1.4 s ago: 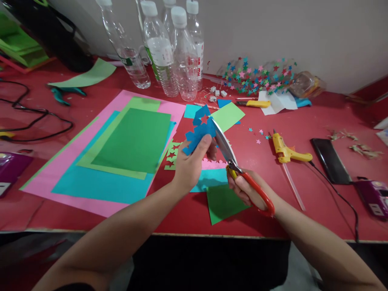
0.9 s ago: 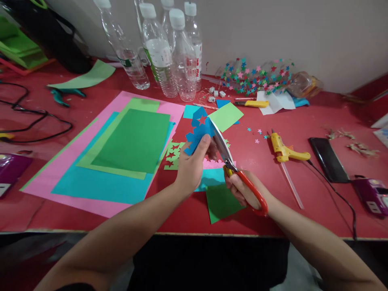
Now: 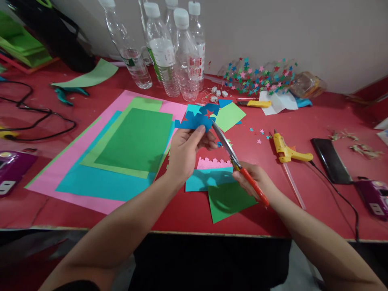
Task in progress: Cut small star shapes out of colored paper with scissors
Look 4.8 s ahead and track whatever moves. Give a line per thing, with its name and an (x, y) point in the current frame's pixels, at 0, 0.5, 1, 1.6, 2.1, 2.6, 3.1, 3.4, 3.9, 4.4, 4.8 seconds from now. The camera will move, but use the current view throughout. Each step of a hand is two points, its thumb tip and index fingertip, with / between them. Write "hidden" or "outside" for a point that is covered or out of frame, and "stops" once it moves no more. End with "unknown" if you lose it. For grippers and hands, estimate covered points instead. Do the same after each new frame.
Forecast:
blue paper with star cutouts: (199, 120) (198, 117) (199, 118) (203, 115) (206, 115) (209, 116) (208, 117) (207, 116) (203, 117) (202, 121) (204, 121)
right hand: (230, 172)/(242, 180) (229, 173)/(242, 180) (230, 174)/(243, 181) (231, 172)/(243, 180) (230, 174)/(242, 181) (230, 174)/(239, 183) (229, 175)/(241, 182) (229, 174)/(240, 181) (232, 173)/(239, 183) (228, 173)/(235, 185) (229, 173)/(235, 184)

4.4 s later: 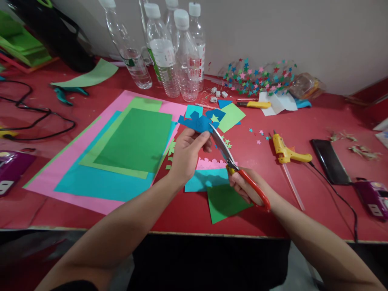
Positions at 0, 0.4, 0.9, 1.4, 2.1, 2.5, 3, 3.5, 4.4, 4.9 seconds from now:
blue paper with star cutouts: (201, 121) (203, 121) (204, 120) (209, 118) (216, 121) (217, 122) (218, 125) (218, 125) (210, 116) (210, 117)
right hand: (228, 173)/(234, 185) (228, 173)/(234, 184) (228, 173)/(238, 183) (229, 174)/(239, 181) (231, 174)/(239, 183) (230, 173)/(241, 182) (230, 173)/(239, 182) (230, 173)/(241, 182) stops

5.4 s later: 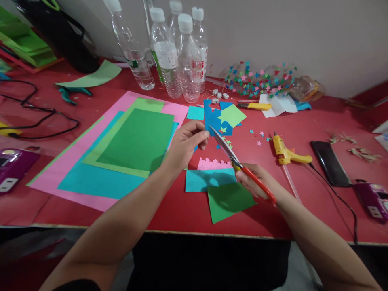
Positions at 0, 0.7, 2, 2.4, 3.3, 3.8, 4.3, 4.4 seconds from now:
blue paper with star cutouts: (214, 120) (216, 119) (219, 131) (219, 132) stops
left hand: (208, 133)/(205, 137) (208, 132)/(206, 134) (205, 127)/(204, 130) (205, 128)/(204, 131) (207, 129)/(206, 132) (207, 130)/(206, 131) (206, 127)/(204, 130) (204, 126)/(204, 129)

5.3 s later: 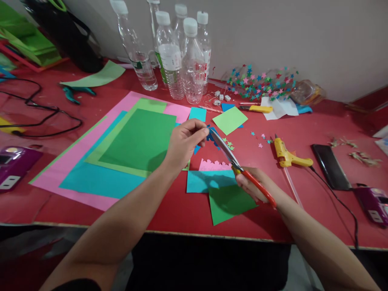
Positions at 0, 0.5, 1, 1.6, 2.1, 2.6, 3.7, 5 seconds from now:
red-handled scissors: (238, 167) (237, 167) (237, 167) (237, 167) (239, 168) (237, 168) (266, 145) hidden
blue paper with star cutouts: (213, 136) (212, 138) (213, 138) (225, 135) (225, 138) (224, 133) (240, 158) (239, 156)
left hand: (207, 130)/(207, 134) (210, 132)/(209, 136) (210, 131)/(210, 136) (212, 134)/(210, 137) (212, 136)/(208, 138) (212, 136)/(209, 137) (232, 155)/(227, 156) (243, 157)/(236, 157)
right hand: (233, 176)/(245, 185) (232, 175)/(242, 186) (232, 175)/(244, 185) (235, 174)/(241, 185) (235, 177)/(243, 186) (231, 176)/(241, 187) (246, 158)/(260, 175) unknown

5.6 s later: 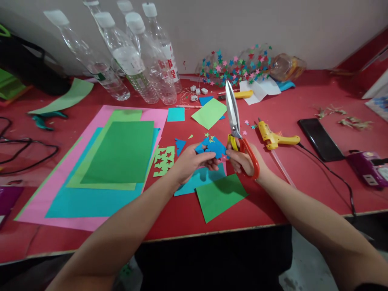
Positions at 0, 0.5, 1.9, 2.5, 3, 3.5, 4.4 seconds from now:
red-handled scissors: (236, 133) (239, 135) (222, 155) stops
blue paper with star cutouts: (212, 149) (216, 151) (186, 121) (186, 121) (186, 121) (186, 121) (184, 125)
left hand: (217, 153)/(217, 154) (223, 158)/(222, 156) (194, 130)/(191, 135) (194, 131)/(191, 133) (193, 131)/(191, 133) (194, 131)/(191, 133) (188, 128)/(185, 138)
right hand: (225, 152)/(229, 154) (225, 151)/(233, 159) (217, 169)/(230, 171) (217, 167)/(232, 170) (217, 165)/(231, 170) (216, 165)/(230, 169) (219, 165)/(231, 172)

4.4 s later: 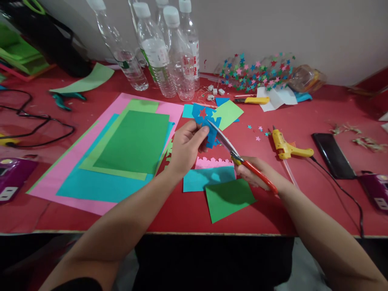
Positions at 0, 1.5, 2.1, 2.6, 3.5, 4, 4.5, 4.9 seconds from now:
blue paper with star cutouts: (206, 123) (206, 125) (206, 125) (206, 125) (208, 110) (207, 115) stops
left hand: (210, 127)/(205, 136) (211, 128)/(209, 137) (214, 128)/(212, 138) (213, 127)/(211, 137) (202, 126)/(196, 125) (204, 122)/(199, 127) (203, 124)/(199, 128) (205, 124)/(202, 126)
right hand: (234, 167)/(243, 176) (228, 168)/(234, 179) (228, 168)/(233, 179) (228, 166)/(236, 178) stops

